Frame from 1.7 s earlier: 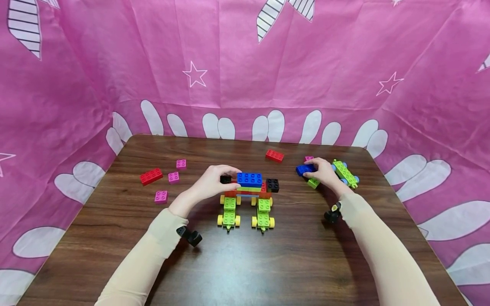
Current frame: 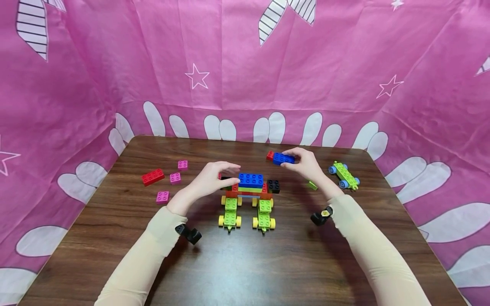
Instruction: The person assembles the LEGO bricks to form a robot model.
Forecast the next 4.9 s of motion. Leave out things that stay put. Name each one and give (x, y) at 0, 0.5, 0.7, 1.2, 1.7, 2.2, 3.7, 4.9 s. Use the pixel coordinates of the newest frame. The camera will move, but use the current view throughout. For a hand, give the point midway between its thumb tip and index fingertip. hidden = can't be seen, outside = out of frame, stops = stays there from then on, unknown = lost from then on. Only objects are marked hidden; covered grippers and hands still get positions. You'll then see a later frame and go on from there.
long blue brick: (284, 159) (269, 160) (263, 164) (255, 172) (252, 174) stops
right hand: (288, 159) (272, 160) (265, 164) (256, 172) (254, 174) (259, 174) (262, 175) (262, 176)

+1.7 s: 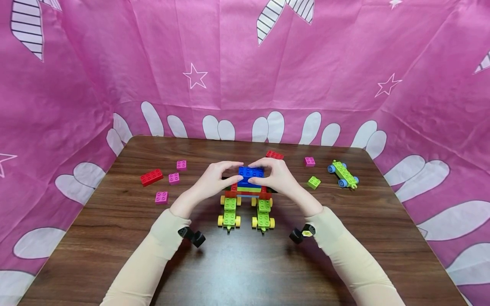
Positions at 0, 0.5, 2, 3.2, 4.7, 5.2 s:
left hand: (247, 172) (247, 173) (248, 174) (248, 176) (226, 168) (192, 165)

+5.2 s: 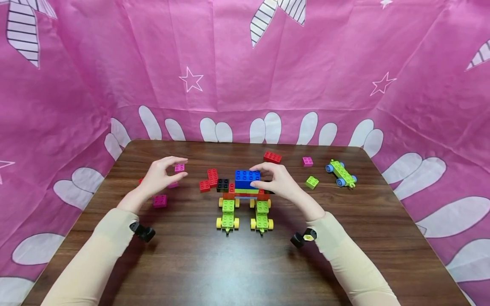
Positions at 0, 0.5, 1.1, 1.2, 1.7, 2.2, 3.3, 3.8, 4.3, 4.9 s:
long red brick: (141, 181) (141, 181) (151, 179) (151, 179) (150, 179) (153, 171) (207, 158) (223, 163) (232, 170) (234, 171)
left hand: (189, 168) (162, 172) (154, 178) (154, 179) (154, 181) (157, 171) (214, 158) (231, 163) (240, 170) (243, 173)

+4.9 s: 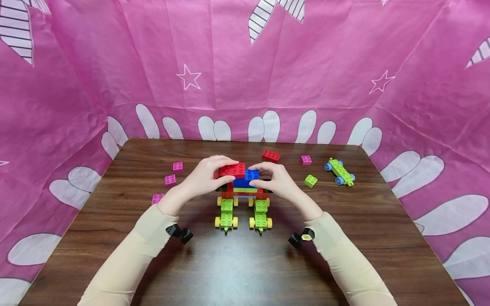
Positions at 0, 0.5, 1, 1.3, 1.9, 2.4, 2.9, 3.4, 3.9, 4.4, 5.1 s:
right hand: (254, 177) (254, 176) (254, 176) (254, 176) (254, 176) (254, 176) (254, 177) (267, 165) (282, 151) (279, 151) (277, 153)

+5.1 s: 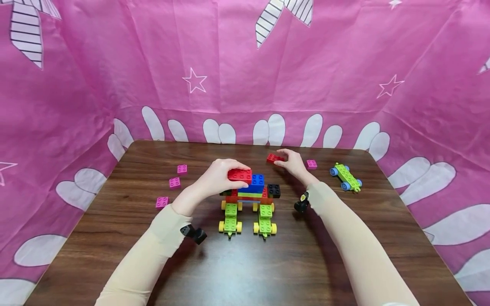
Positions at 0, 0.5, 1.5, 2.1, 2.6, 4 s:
long red brick: (275, 159) (275, 159) (275, 160) (278, 158) (277, 164) (266, 178)
right hand: (282, 157) (280, 158) (279, 159) (279, 158) (276, 164) (264, 178)

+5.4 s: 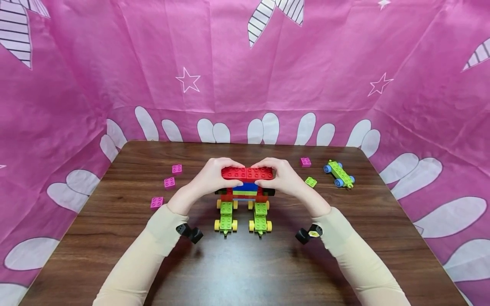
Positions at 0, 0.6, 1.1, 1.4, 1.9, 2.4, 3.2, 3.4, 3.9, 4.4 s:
left hand: (248, 176) (246, 175) (242, 175) (242, 176) (236, 170) (217, 166) (208, 179) (209, 182) (210, 186) (205, 187)

